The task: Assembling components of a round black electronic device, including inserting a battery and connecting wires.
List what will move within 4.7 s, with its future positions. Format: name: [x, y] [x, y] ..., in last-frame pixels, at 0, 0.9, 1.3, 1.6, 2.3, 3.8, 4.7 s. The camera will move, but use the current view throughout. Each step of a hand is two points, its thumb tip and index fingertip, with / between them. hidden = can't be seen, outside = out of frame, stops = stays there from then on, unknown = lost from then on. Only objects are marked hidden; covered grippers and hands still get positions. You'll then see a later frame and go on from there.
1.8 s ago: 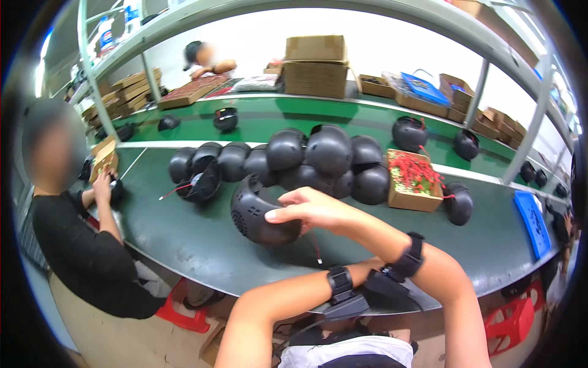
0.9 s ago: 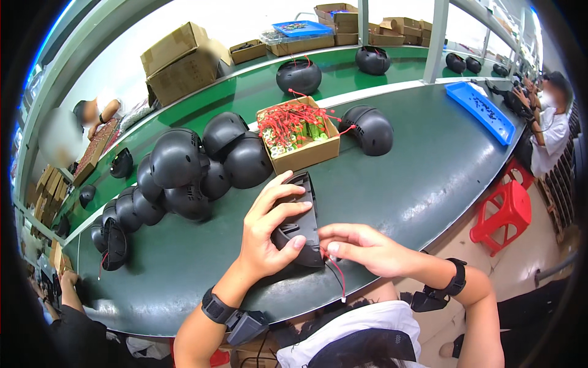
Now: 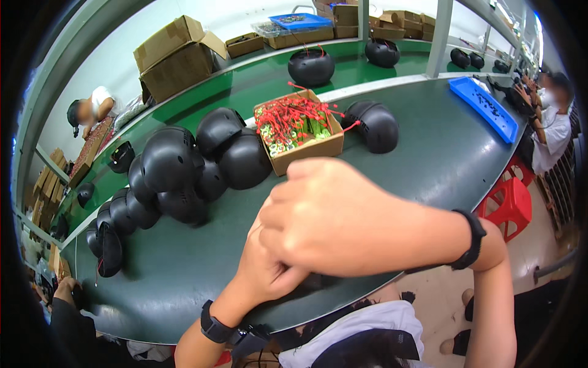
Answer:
black half shell with speaker and wires: [308, 279] [306, 236] [300, 234] [291, 224] [288, 233] [302, 252] [319, 257]
green battery with red wire: hidden hidden [319, 111] [339, 212] [341, 197] [339, 229] [342, 233]
left hand: [313, 256]/[317, 227] [304, 247]/[319, 228] [288, 239]/[310, 222] [260, 216]/[290, 206] [251, 205]/[289, 206] [291, 245]/[317, 239] [308, 264]/[329, 249]
right hand: [300, 246]/[299, 236] [322, 139]/[325, 135] [330, 58]/[326, 75] [362, 152]/[363, 163] [357, 198]/[355, 185] [355, 233]/[326, 196] [367, 245]/[382, 237]

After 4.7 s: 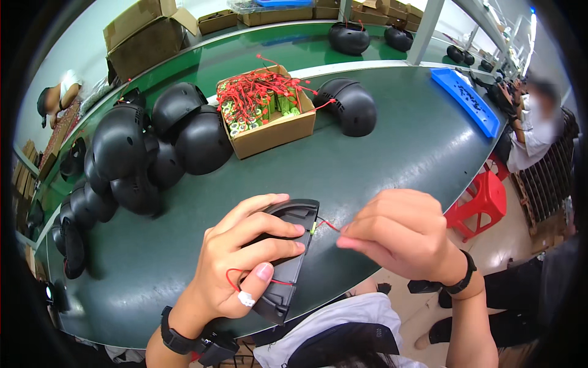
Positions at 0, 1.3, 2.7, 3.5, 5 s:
black half shell with speaker and wires: [286, 258] [287, 269] [267, 232] [274, 239] [288, 222]
black half shell cover: [349, 106] [349, 106] [373, 130] [322, 235] [332, 249]
left hand: [274, 267]/[298, 247] [283, 274]/[315, 242] [253, 233]/[275, 202] [257, 238]/[284, 207] [276, 242]/[269, 179]
right hand: [344, 243]/[362, 234] [308, 244]/[319, 224] [391, 159]/[383, 93] [330, 289]/[296, 170] [352, 283]/[306, 174]

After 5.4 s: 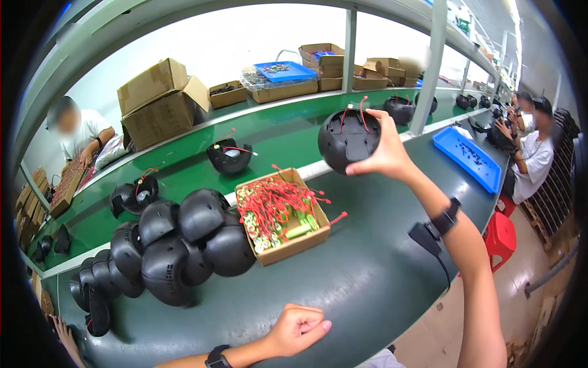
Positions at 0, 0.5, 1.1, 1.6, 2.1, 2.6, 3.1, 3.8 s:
black half shell with speaker and wires: [349, 129] [326, 120] [334, 119] stops
black half shell cover: [350, 153] [321, 136] [369, 138] stops
black half shell with speaker and wires: [230, 157] [230, 157] [245, 151] [310, 139] [323, 324] [317, 327] [311, 324] [312, 327]
left hand: [329, 321]/[305, 330] [340, 328]/[322, 338] [346, 328]/[333, 335] [331, 312]/[320, 317] [330, 341]/[325, 313] [321, 347]/[323, 323] [316, 341]/[315, 331] [306, 336]/[322, 323]
right hand: [350, 170]/[371, 110] [322, 131]/[350, 102] [257, 152]/[261, 142] [336, 122]/[339, 125] [345, 316]/[338, 330] [358, 327]/[359, 324] [339, 290]/[344, 272] [341, 327]/[347, 319]

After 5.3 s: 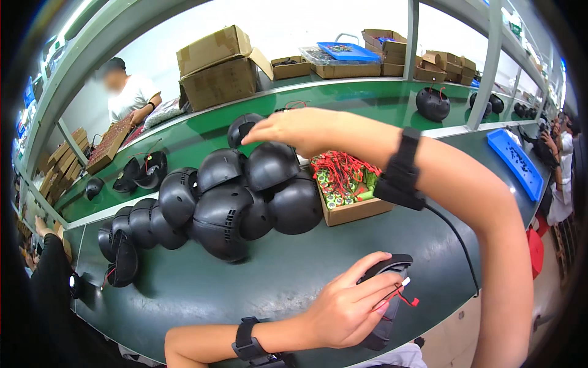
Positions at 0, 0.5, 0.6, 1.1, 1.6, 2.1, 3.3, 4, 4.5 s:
black half shell with speaker and wires: [384, 302] [386, 302] [385, 299] [376, 295] [378, 299] [377, 301] [381, 304] [436, 227] [401, 108]
black half shell cover: [272, 165] [301, 111] [346, 119] [415, 296] [417, 304] [420, 306] [424, 303] [434, 257] [397, 123]
left hand: [383, 299]/[396, 284] [384, 302]/[398, 284] [380, 292]/[397, 276] [367, 288]/[384, 276] [379, 303]/[395, 289] [378, 298]/[395, 288] [380, 305]/[396, 294] [388, 267]/[386, 236] [399, 300]/[400, 278]
right hand: [298, 148]/[249, 143] [328, 142]/[299, 78] [365, 164]/[344, 94] [410, 323]/[436, 292] [415, 288]/[416, 247] [410, 299]/[410, 252] [447, 299]/[414, 253] [463, 213]/[438, 200] [416, 98]/[418, 104]

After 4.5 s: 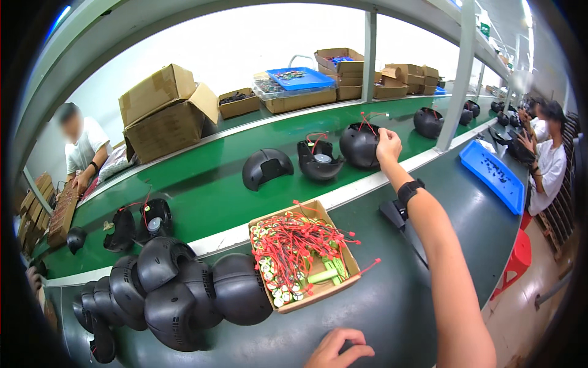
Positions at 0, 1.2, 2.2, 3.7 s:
black half shell with speaker and wires: [364, 140] [425, 126] stops
black half shell cover: [361, 155] [422, 136] stops
black half shell with speaker and wires: [320, 159] [382, 354] [381, 364] [381, 349]
left hand: outside/[368, 353] outside/[386, 330] outside/[376, 359] outside/[371, 364]
right hand: [381, 125]/[383, 131] [401, 365]/[410, 334] outside/[411, 366] outside

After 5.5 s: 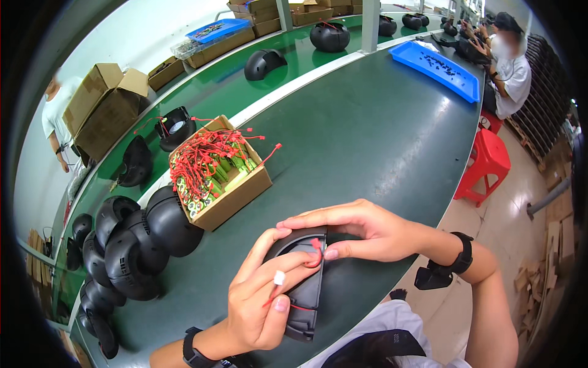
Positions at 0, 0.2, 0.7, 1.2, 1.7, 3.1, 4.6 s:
black half shell with speaker and wires: [301, 281] [304, 281] [239, 259] [242, 249] [247, 277] [263, 291] [296, 54]
black half shell cover: [265, 64] [265, 64] [269, 59] [285, 67] [322, 169] [258, 291] [296, 68]
left hand: [287, 294]/[313, 263] [288, 291]/[313, 262] [228, 300]/[252, 274] [225, 303]/[256, 280] [231, 288]/[254, 259] [253, 298]/[272, 259] [290, 312]/[269, 321]
right hand: [325, 256]/[288, 222] [326, 252]/[294, 220] [291, 56]/[271, 43] [302, 63]/[279, 52] [330, 160]/[321, 126] [318, 257]/[268, 226] [311, 38]/[316, 41]

